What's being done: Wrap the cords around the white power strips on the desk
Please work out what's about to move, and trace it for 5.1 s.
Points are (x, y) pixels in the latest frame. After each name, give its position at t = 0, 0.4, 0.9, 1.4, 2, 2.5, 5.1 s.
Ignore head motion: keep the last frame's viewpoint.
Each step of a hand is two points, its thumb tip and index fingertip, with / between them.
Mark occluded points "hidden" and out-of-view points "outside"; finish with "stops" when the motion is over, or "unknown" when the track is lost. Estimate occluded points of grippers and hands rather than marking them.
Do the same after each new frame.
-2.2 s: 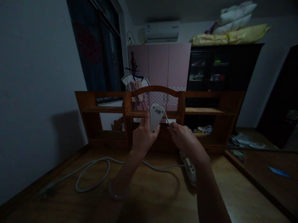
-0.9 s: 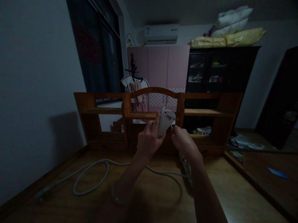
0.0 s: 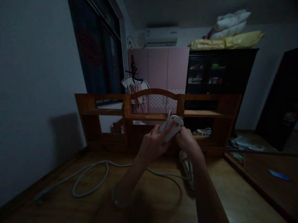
white power strip with grey cord: (169, 131) (168, 130) (168, 129) (166, 129) (164, 129) (174, 136) (152, 131)
left hand: (170, 139)/(173, 122) (172, 137)/(162, 115) (170, 135)/(164, 115) (169, 135)/(165, 116) (169, 137)/(167, 119) (182, 147)/(178, 120) (154, 121)/(153, 120)
right hand: (177, 132)/(173, 134) (179, 130)/(175, 132) (178, 126)/(174, 132) (175, 135)/(171, 138) (182, 134)/(184, 141) (178, 130)/(173, 122) (169, 130)/(171, 136)

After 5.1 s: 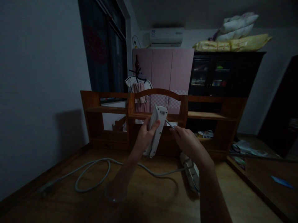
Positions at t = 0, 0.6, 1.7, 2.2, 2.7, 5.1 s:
white power strip with grey cord: (156, 131) (168, 132) (186, 160) (167, 136) (161, 136) (163, 134)
left hand: (159, 120)/(158, 120) (173, 135)/(168, 125) (189, 163)/(191, 151) (169, 126)/(168, 120) unknown
right hand: (173, 130)/(175, 137) (188, 142)/(191, 146) (201, 125)/(202, 133) (183, 124)/(181, 128) (182, 134)/(182, 139) (171, 131)/(182, 137)

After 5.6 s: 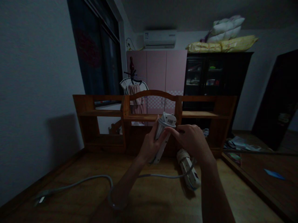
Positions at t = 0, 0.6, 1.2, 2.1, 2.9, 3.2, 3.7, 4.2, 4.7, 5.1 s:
white power strip with grey cord: (162, 138) (163, 141) (164, 135) (151, 131) (171, 139) (176, 155) (178, 140) (158, 139) (159, 137) (156, 138)
left hand: (167, 131)/(159, 118) (168, 132)/(162, 121) (170, 132)/(154, 117) (152, 122)/(142, 113) (175, 146)/(170, 125) (181, 166)/(179, 150) (181, 155)/(171, 122) (162, 129)/(162, 126) (164, 130)/(160, 123) (157, 124)/(165, 131)
right hand: (169, 128)/(179, 137) (170, 127)/(177, 125) (172, 128)/(179, 130) (177, 129)/(179, 134) (174, 139)/(179, 147) (183, 144)/(190, 143) (181, 134)/(181, 135) (170, 124)/(168, 115) (165, 128)/(161, 121) (175, 119)/(175, 104)

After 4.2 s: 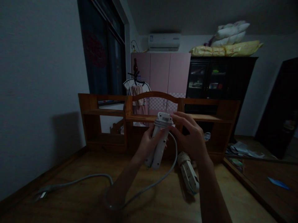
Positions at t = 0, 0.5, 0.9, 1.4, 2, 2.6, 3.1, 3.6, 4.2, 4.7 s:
white power strip with grey cord: (159, 140) (161, 138) (158, 139) (162, 139) (162, 139) (157, 133) (140, 123) (164, 147) (182, 165) (150, 123)
left hand: (164, 130)/(164, 127) (166, 131)/(162, 125) (159, 125)/(166, 132) (169, 134)/(164, 125) (169, 132)/(167, 126) (163, 128)/(158, 120) (147, 124)/(135, 110) (168, 152)/(168, 137) (179, 159)/(185, 153) (158, 128)/(150, 120)
right hand: (172, 126)/(171, 116) (167, 129)/(164, 122) (177, 121)/(178, 107) (174, 129)/(168, 130) (176, 132)/(171, 134) (173, 130)/(171, 136) (166, 132)/(166, 137) (172, 135)/(174, 135) (192, 145)/(190, 146) (166, 131)/(163, 134)

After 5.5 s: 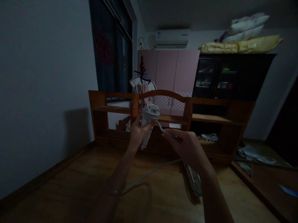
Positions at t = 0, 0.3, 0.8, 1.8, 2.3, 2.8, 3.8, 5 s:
white power strip with grey cord: (148, 126) (158, 126) (175, 143) (179, 153) (173, 147) (160, 126) (157, 131) (164, 144)
left hand: (155, 121)/(150, 116) (164, 130)/(160, 121) (180, 158)/(178, 142) (186, 151)/(189, 152) (173, 138)/(185, 129) (161, 126)/(158, 117) (161, 130)/(154, 126) (164, 152)/(168, 144)
right hand: (165, 135)/(162, 133) (170, 138)/(166, 142) (184, 139)/(184, 145) (197, 150)/(190, 144) (181, 136)/(180, 138) (171, 128)/(167, 133) (169, 132)/(168, 136) (178, 135)/(175, 135)

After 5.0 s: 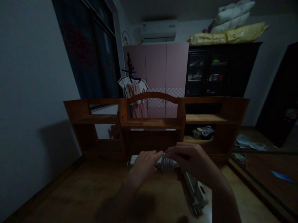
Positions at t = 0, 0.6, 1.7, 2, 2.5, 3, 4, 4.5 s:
white power strip with grey cord: (156, 162) (172, 169) (185, 186) (183, 185) (145, 134) (145, 139) (159, 150) (163, 147)
left hand: (158, 168)/(162, 157) (174, 165)/(179, 162) (183, 183)/(202, 192) (176, 178)/(190, 173) (156, 140)/(142, 130) (151, 135)/(146, 133) (164, 149)/(155, 140) (170, 146)/(160, 138)
right hand: (170, 156)/(166, 155) (188, 155)/(187, 154) (200, 174)/(196, 181) (196, 166)/(198, 177) (174, 146)/(174, 153) (168, 143)/(165, 143) (175, 147)/(172, 151) (184, 145)/(183, 150)

